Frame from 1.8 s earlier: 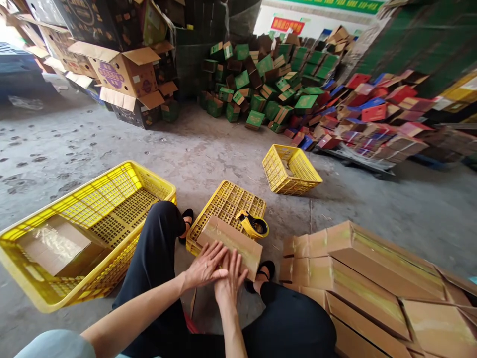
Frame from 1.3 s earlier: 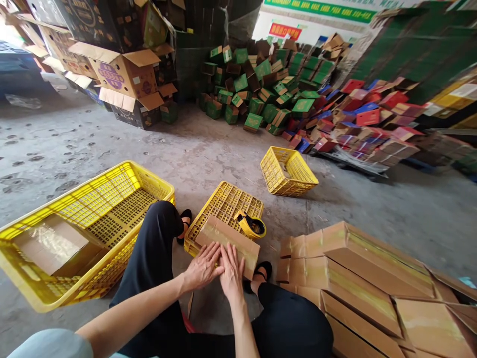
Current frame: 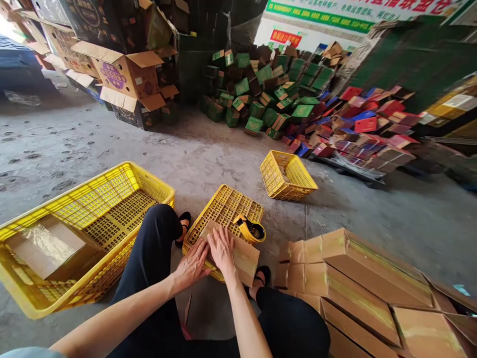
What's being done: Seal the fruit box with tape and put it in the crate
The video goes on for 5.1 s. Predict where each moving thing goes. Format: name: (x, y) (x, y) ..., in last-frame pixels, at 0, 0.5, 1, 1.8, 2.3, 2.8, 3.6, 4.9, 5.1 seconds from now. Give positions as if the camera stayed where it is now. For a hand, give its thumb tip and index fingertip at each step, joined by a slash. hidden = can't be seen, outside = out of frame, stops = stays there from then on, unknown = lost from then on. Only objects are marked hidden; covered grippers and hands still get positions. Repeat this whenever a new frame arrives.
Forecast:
left hand: (212, 269)/(210, 244) (216, 269)/(215, 245) (219, 275)/(219, 250) (227, 294)/(231, 263) (241, 297)/(244, 266) (239, 314)/(246, 278) (250, 312)/(255, 278) (221, 255)/(222, 239) (223, 257)/(221, 241)
right hand: (210, 236)/(215, 228) (225, 246)/(229, 237) (228, 243)/(233, 233) (235, 257)/(240, 244) (252, 269)/(246, 259) (253, 270)/(248, 247) unknown

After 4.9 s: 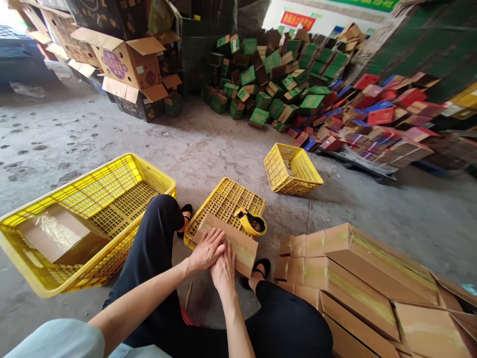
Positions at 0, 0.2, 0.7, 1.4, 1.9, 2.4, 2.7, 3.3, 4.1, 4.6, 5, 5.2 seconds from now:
left hand: (221, 246)/(222, 230) (223, 248)/(222, 232) (216, 240)/(214, 223) (221, 259)/(219, 239) (214, 241)/(207, 221) (213, 242)/(207, 222) (212, 244)/(207, 223) (209, 243)/(208, 224) (210, 243)/(211, 225) (221, 264)/(219, 237) (213, 277)/(217, 251) (206, 262)/(218, 246)
right hand: (217, 256)/(218, 241) (219, 250)/(220, 235) (238, 255)/(245, 248) (224, 261)/(227, 247) (211, 251)/(216, 240) (210, 250)/(214, 237) (210, 250)/(213, 237) (211, 240)/(211, 226) (241, 253)/(247, 244) (222, 264)/(231, 250) (220, 273)/(224, 256) (224, 265)/(223, 247)

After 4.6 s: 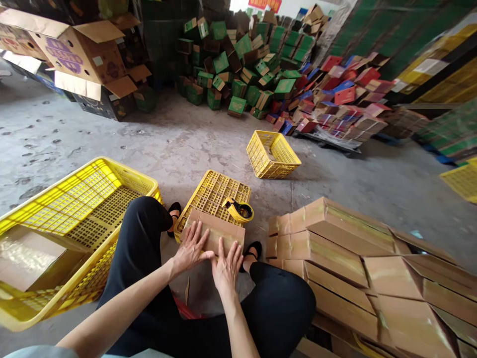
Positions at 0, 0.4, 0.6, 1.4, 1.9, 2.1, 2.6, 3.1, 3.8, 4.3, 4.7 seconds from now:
left hand: (213, 254)/(208, 229) (207, 268)/(208, 243) (199, 254)/(208, 237) (190, 236)/(194, 217) (188, 234)/(193, 219) (193, 229)/(195, 218) (217, 238)/(221, 227) (212, 231)/(213, 219) (204, 224)/(201, 210) (214, 237)/(216, 223) (205, 243)/(208, 233)
right hand: (214, 253)/(222, 239) (213, 262)/(215, 246) (216, 255)/(213, 238) (206, 242)/(206, 227) (208, 242)/(211, 229) (219, 252)/(226, 240) (223, 240)/(227, 229) (214, 237)/(220, 225) (223, 252)/(233, 240) (214, 241)/(219, 229) (216, 252)/(215, 241)

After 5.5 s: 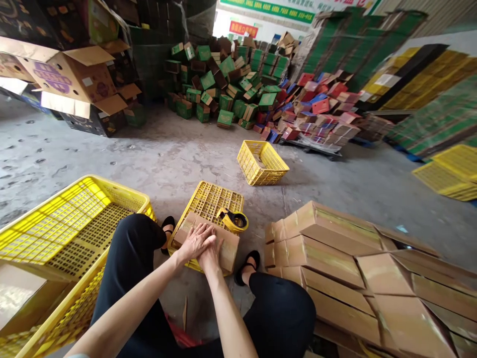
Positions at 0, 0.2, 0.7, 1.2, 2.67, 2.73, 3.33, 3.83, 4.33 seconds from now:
small taped brown cardboard box: (206, 242) (207, 240) (209, 240) (204, 244) (208, 242) (208, 243) (209, 244) (206, 245) (224, 245)
left hand: (210, 237)/(210, 226) (204, 233)/(205, 221) (200, 233)/(193, 217) (203, 261)/(205, 247) (191, 231)/(185, 218) (191, 232)/(185, 218) (198, 238)/(191, 222) (189, 233)/(180, 223) unknown
right hand: (198, 244)/(200, 229) (208, 238)/(210, 226) (222, 254)/(232, 243) (211, 263)/(208, 247) (234, 244)/(237, 240) (235, 244)/(236, 240) (231, 242)/(238, 233) unknown

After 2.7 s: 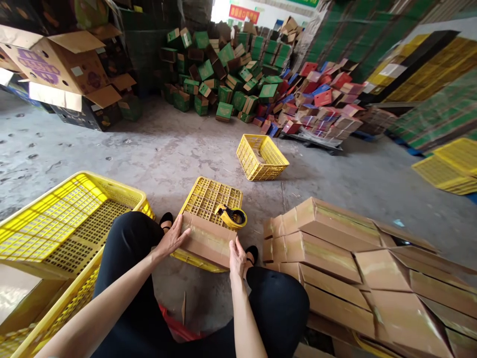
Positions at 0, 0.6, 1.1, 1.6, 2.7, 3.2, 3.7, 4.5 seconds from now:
small taped brown cardboard box: (206, 240) (207, 240) (204, 242) (222, 244) (212, 234) (210, 235) (211, 236) (211, 241)
left hand: (189, 229)/(182, 214) (196, 235)/(189, 219) (186, 230)/(178, 220) unknown

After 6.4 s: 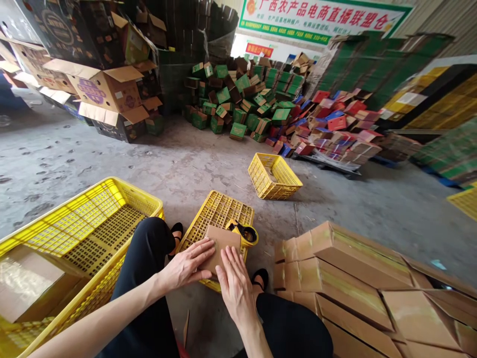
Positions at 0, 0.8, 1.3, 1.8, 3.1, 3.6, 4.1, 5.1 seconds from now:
small taped brown cardboard box: (221, 254) (224, 254) (224, 255) (222, 254) (222, 249) (223, 251) (225, 254) (231, 259)
left hand: (211, 274)/(217, 247) (212, 275)/(218, 258) (220, 279)/(224, 252) (217, 275)/(223, 260) (214, 272)/(220, 263) (214, 273)/(221, 256) (214, 273)/(225, 261) (201, 242)/(205, 234)
right hand: (219, 266)/(220, 247) (211, 242)/(213, 225) (223, 274)/(232, 248) (229, 277)/(235, 255) (205, 252)/(204, 233) (216, 266)/(219, 242) (230, 282)/(228, 262) (212, 265)/(226, 241)

